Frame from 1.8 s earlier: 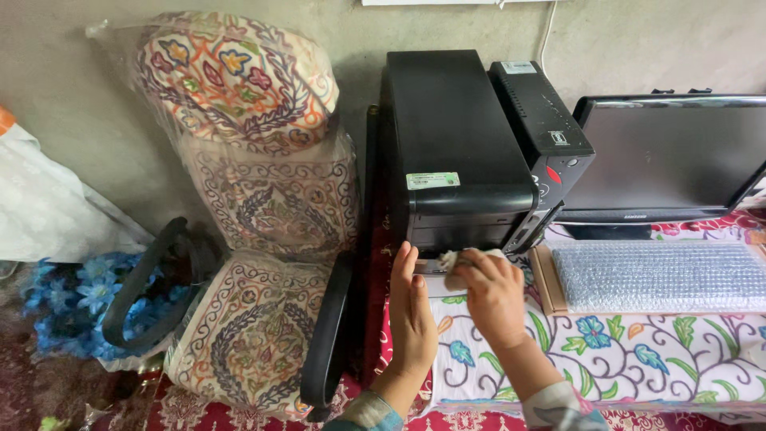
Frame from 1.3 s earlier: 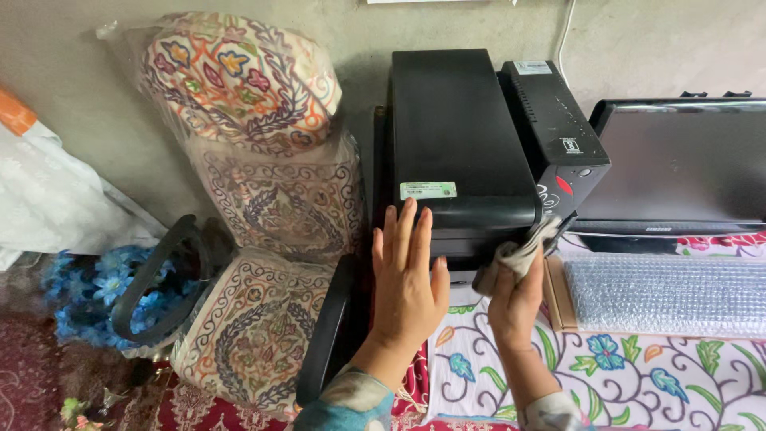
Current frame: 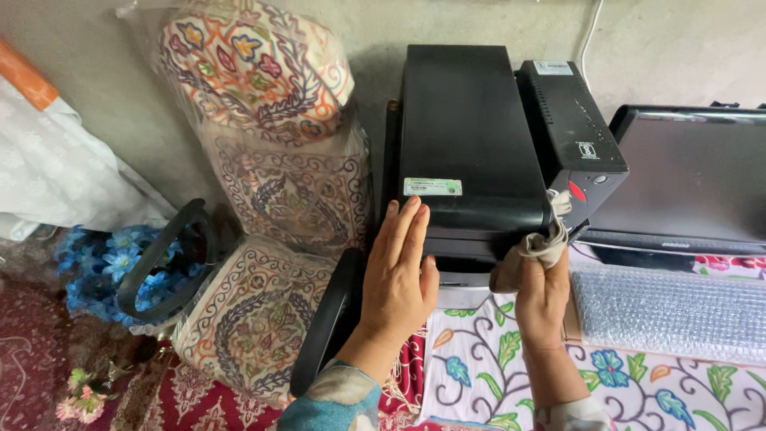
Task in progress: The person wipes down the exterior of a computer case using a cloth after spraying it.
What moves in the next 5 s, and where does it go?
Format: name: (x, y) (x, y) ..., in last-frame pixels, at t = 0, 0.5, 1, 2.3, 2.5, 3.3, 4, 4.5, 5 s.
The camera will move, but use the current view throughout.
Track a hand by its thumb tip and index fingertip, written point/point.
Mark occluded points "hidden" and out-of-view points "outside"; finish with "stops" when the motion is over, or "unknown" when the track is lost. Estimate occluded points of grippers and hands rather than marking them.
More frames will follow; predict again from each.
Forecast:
off-white cleaning cloth: (535, 249) (494, 294) (504, 276) (458, 126) (410, 143) (429, 118) (416, 66) (436, 148) (439, 64)
left hand: (428, 254)/(422, 202) (421, 262)/(414, 208) (419, 266)/(410, 212) (374, 178)/(388, 154) (378, 159)/(393, 141) (388, 114)/(414, 109) (398, 108)/(403, 103) (390, 132)/(407, 124) (426, 143)/(406, 118)
right hand: (528, 251)/(524, 243) (504, 291)/(494, 272) (514, 279)/(507, 258) (474, 134)/(461, 108) (410, 165)/(388, 133) (446, 147)/(412, 129) (430, 76)/(408, 62) (455, 181)/(425, 166) (452, 76)/(440, 63)

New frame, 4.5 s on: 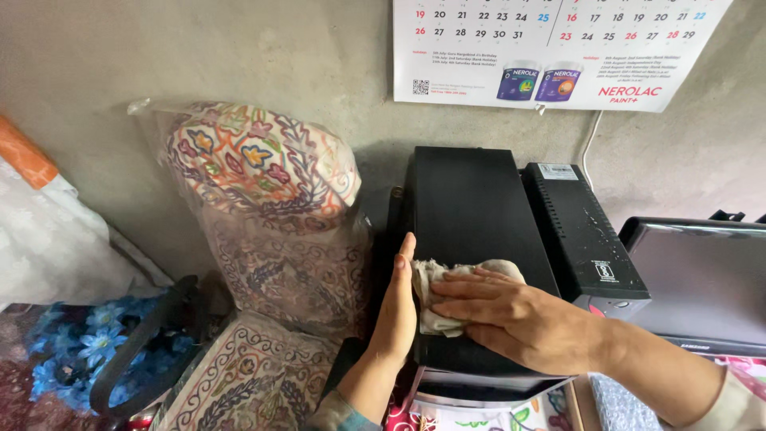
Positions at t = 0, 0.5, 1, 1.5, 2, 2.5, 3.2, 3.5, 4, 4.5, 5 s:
off-white cleaning cloth: (449, 293) (445, 174) (503, 196) (517, 247) (476, 231) (435, 311) (420, 307) (425, 307) (420, 225) (411, 234) (445, 148)
left hand: (398, 258)/(413, 237) (436, 275)/(413, 237) (427, 286)/(412, 243) (427, 285)/(411, 240) (429, 290)/(411, 246) (398, 298)/(403, 264) (375, 303)/(405, 276) (365, 297)/(407, 278) (373, 291)/(401, 263) (382, 275)/(406, 251) (390, 273)/(404, 249)
right hand: (470, 335)/(438, 313) (458, 188)/(445, 172) (513, 205)/(507, 191) (533, 265)/(521, 239) (491, 257)/(473, 233) (461, 346)/(428, 335) (451, 339)/(417, 330) (458, 338)/(426, 328) (434, 250)/(406, 226) (430, 257)/(401, 238) (453, 154)/(444, 140)

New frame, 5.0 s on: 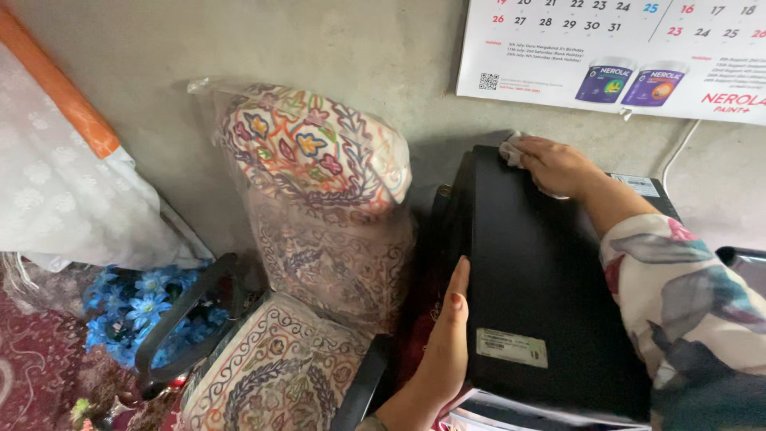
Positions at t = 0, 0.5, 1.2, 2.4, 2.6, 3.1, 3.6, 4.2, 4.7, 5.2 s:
off-white cleaning cloth: (515, 151) (565, 248) (524, 189) (516, 337) (562, 277) (509, 320) (549, 179) (580, 217) (616, 381) (519, 423)
left hand: (452, 294)/(464, 264) (453, 305)/(465, 270) (480, 319)/(468, 276) (477, 330)/(461, 285) (480, 332)/(464, 283) (475, 324)/(455, 282) (485, 325)/(464, 279) (480, 327)/(460, 281) (471, 333)/(457, 287) (424, 364)/(455, 323)
right hand: (523, 159)/(514, 142) (578, 284)/(560, 247) (533, 203)/(518, 185) (549, 382)/(512, 348) (595, 316)/(561, 278) (527, 362)/(490, 327) (564, 199)/(548, 179) (589, 231)/(585, 212) (638, 408)/(622, 366) outside/(489, 398)

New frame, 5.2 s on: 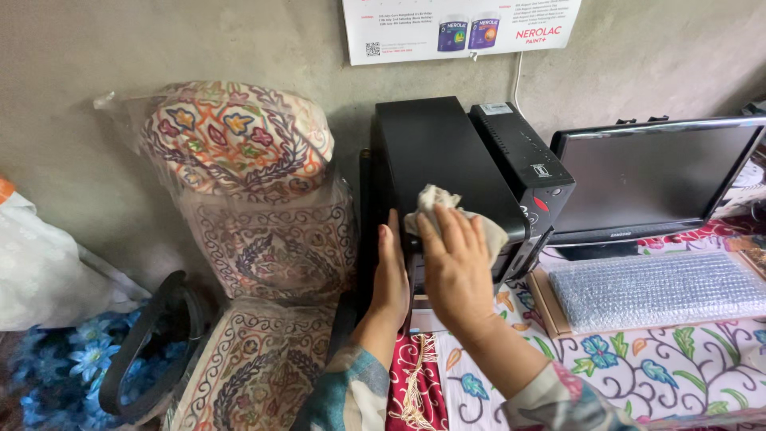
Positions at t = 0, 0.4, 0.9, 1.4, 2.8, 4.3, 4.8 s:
off-white cleaning cloth: (449, 219) (488, 221) (429, 260) (438, 266) (481, 291) (521, 260) (524, 251)
left hand: (383, 229)/(399, 211) (375, 256)/(402, 233) (372, 275)/(402, 255) (381, 277)/(407, 256) (381, 294)/(402, 272) (445, 322)/(430, 297) (465, 324)/(447, 296)
right hand: (431, 244)/(427, 212) (479, 257)/(475, 226) (434, 289)/(418, 269) (438, 295)/(430, 275) (485, 314)/(471, 293) (518, 279)/(526, 264) (524, 268)/(532, 234)

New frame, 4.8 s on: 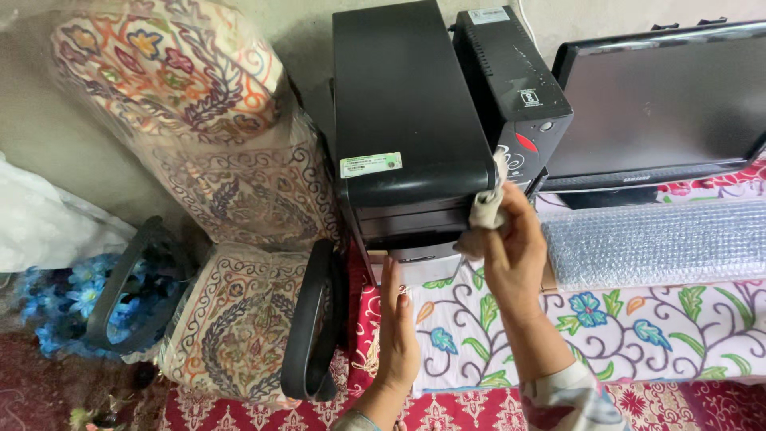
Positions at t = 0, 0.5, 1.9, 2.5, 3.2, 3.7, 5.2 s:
off-white cleaning cloth: (485, 213) (456, 275) (458, 264) (435, 168) (337, 186) (352, 270) (410, 296)
left hand: (403, 298)/(393, 263) (401, 305)/(395, 269) (402, 307)/(398, 270) (360, 309)/(359, 267) (279, 300)/(290, 260) (268, 307)/(283, 274) (326, 343)/(337, 310)
right hand: (483, 233)/(496, 192) (457, 282)/(453, 258) (454, 264)/(469, 240) (422, 211)/(411, 169) (344, 235)/(323, 193) (354, 306)/(343, 280) (416, 304)/(419, 297)

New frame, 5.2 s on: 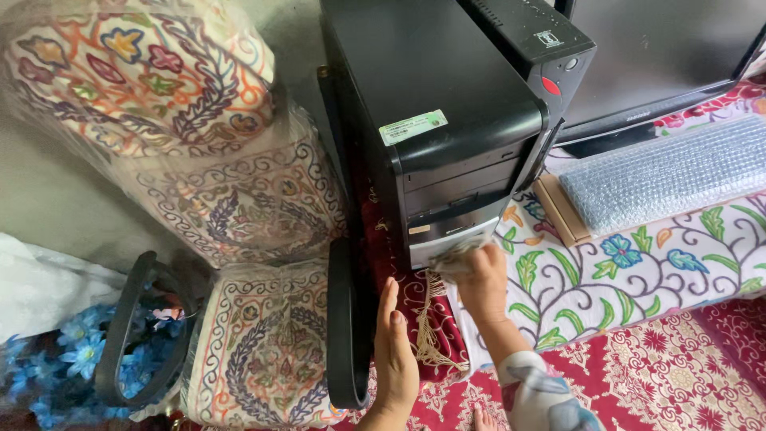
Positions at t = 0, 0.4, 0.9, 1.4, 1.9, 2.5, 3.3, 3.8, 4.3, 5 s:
off-white cleaning cloth: (455, 259) (413, 270) (485, 244) (422, 207) (422, 215) (463, 209) (449, 181) (449, 180) (487, 168) (450, 186)
left hand: (396, 314)/(392, 283) (400, 317)/(397, 286) (400, 314)/(399, 282) (384, 294)/(385, 256) (377, 285)/(379, 244) (407, 260)/(400, 219) (420, 250)/(406, 210) (424, 248)/(407, 210) (421, 265)/(404, 230) (466, 269)/(443, 231)
right hand: (462, 265)/(465, 256) (430, 265)/(426, 267) (489, 243)/(509, 232) (405, 239)/(412, 213) (430, 242)/(420, 220) (471, 231)/(459, 221) (464, 194)/(457, 167) (465, 195)/(455, 165) (488, 185)/(471, 166) (467, 210)/(447, 185)

